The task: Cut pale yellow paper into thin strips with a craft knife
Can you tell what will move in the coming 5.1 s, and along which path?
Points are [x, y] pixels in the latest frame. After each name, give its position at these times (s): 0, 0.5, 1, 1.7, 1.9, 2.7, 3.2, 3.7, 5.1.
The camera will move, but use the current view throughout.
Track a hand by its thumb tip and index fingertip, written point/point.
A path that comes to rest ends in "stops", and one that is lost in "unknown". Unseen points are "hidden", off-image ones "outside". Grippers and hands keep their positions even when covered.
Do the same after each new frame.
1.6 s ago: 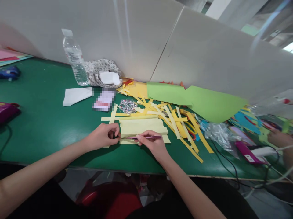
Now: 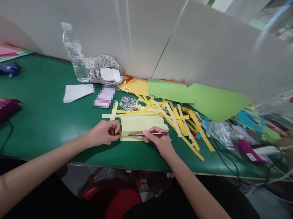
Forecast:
right hand: [143, 132]/[145, 135] [148, 131]/[150, 136] [141, 132]/[143, 136] [137, 133]/[139, 136] [137, 133]/[139, 136] [142, 132]/[145, 135] [137, 133]/[139, 136] [139, 132]/[142, 136] [136, 134]/[138, 137]

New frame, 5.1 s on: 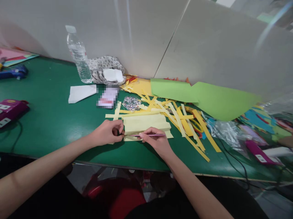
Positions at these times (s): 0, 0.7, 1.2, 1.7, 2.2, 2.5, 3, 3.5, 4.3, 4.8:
pink craft knife: [149, 135] [149, 136] [150, 136] [156, 136] [177, 134] [180, 134] [185, 127] [184, 122] [146, 125] [163, 125]
creased pale yellow paper sheet: [146, 127] [146, 126] [146, 126] [146, 126] [147, 128] [146, 127] [146, 126] [146, 137] [133, 138] [131, 145]
left hand: [122, 137]/[119, 134] [122, 136]/[122, 133] [121, 135]/[122, 132] [122, 136]/[120, 133] [123, 136]/[120, 134] [124, 135]/[120, 131] [130, 132]/[128, 124] [127, 129]/[128, 136] [131, 129]/[124, 110] [115, 143]/[127, 134]
right hand: [139, 134]/[141, 137] [139, 136]/[140, 137] [140, 135]/[140, 137] [146, 134]/[148, 137] [166, 132]/[167, 134] [172, 131]/[174, 133] [182, 122]/[182, 127] [183, 117]/[177, 116] [140, 144]/[143, 131] [152, 138]/[156, 126]

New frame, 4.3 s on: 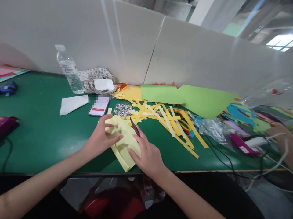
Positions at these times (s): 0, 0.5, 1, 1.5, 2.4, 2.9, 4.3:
pink craft knife: [136, 129] [150, 127] [161, 125] [162, 124] [171, 165] [188, 191] [145, 135]
creased pale yellow paper sheet: [124, 143] [123, 150] [123, 149] [115, 160] [109, 152] [110, 152] [128, 156]
left hand: [121, 134]/[114, 117] [106, 150]/[118, 139] [107, 139]/[113, 142] [105, 140]/[101, 137] [106, 129]/[106, 129] [105, 131]/[104, 133] [116, 138]/[116, 138]
right hand: [131, 148]/[133, 135] [141, 141]/[144, 129] [158, 133]/[157, 122] [155, 134]/[158, 121] [148, 153]/[159, 165] [164, 180]/[179, 194] [143, 135]/[147, 135]

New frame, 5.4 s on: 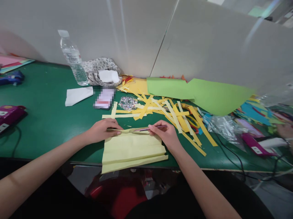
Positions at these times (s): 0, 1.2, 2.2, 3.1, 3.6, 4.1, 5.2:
pink craft knife: [149, 128] [166, 128] [149, 131] [162, 130] [170, 129] [161, 129] [144, 129]
creased pale yellow paper sheet: [133, 150] [133, 149] [143, 152] [145, 150] [145, 151] [146, 150] [142, 151]
right hand: [149, 126]/[153, 128] [165, 123]/[168, 128] [146, 128]/[152, 131] [162, 126]/[166, 131] [169, 125]/[173, 129] [161, 125]/[165, 128] [143, 127]/[149, 130]

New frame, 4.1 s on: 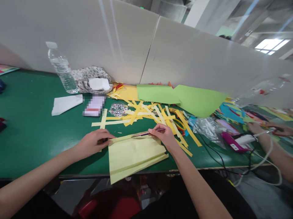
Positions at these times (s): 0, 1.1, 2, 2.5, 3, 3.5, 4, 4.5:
pink craft knife: [149, 133] [132, 135] [147, 133] [149, 130] [139, 134] [138, 134] [145, 132] [147, 130]
right hand: [148, 129]/[153, 132] [130, 133]/[138, 135] [145, 131]/[150, 133] [145, 127]/[151, 130] [136, 131]/[142, 134] [135, 131]/[142, 134] [140, 128]/[147, 131] [143, 127]/[150, 130]

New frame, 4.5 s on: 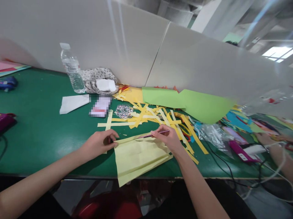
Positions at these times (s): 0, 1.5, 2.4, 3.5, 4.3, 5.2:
pink craft knife: [154, 134] [150, 137] [153, 138] [151, 138] stops
left hand: [118, 142]/[117, 140] [125, 140]/[123, 142] [126, 140]/[123, 142] [127, 139]/[124, 141] [128, 139]/[125, 141] [128, 138]/[124, 140]
right hand: [150, 131]/[157, 135] [146, 136]/[152, 138] [149, 135]/[154, 138] [149, 135]/[154, 138] stops

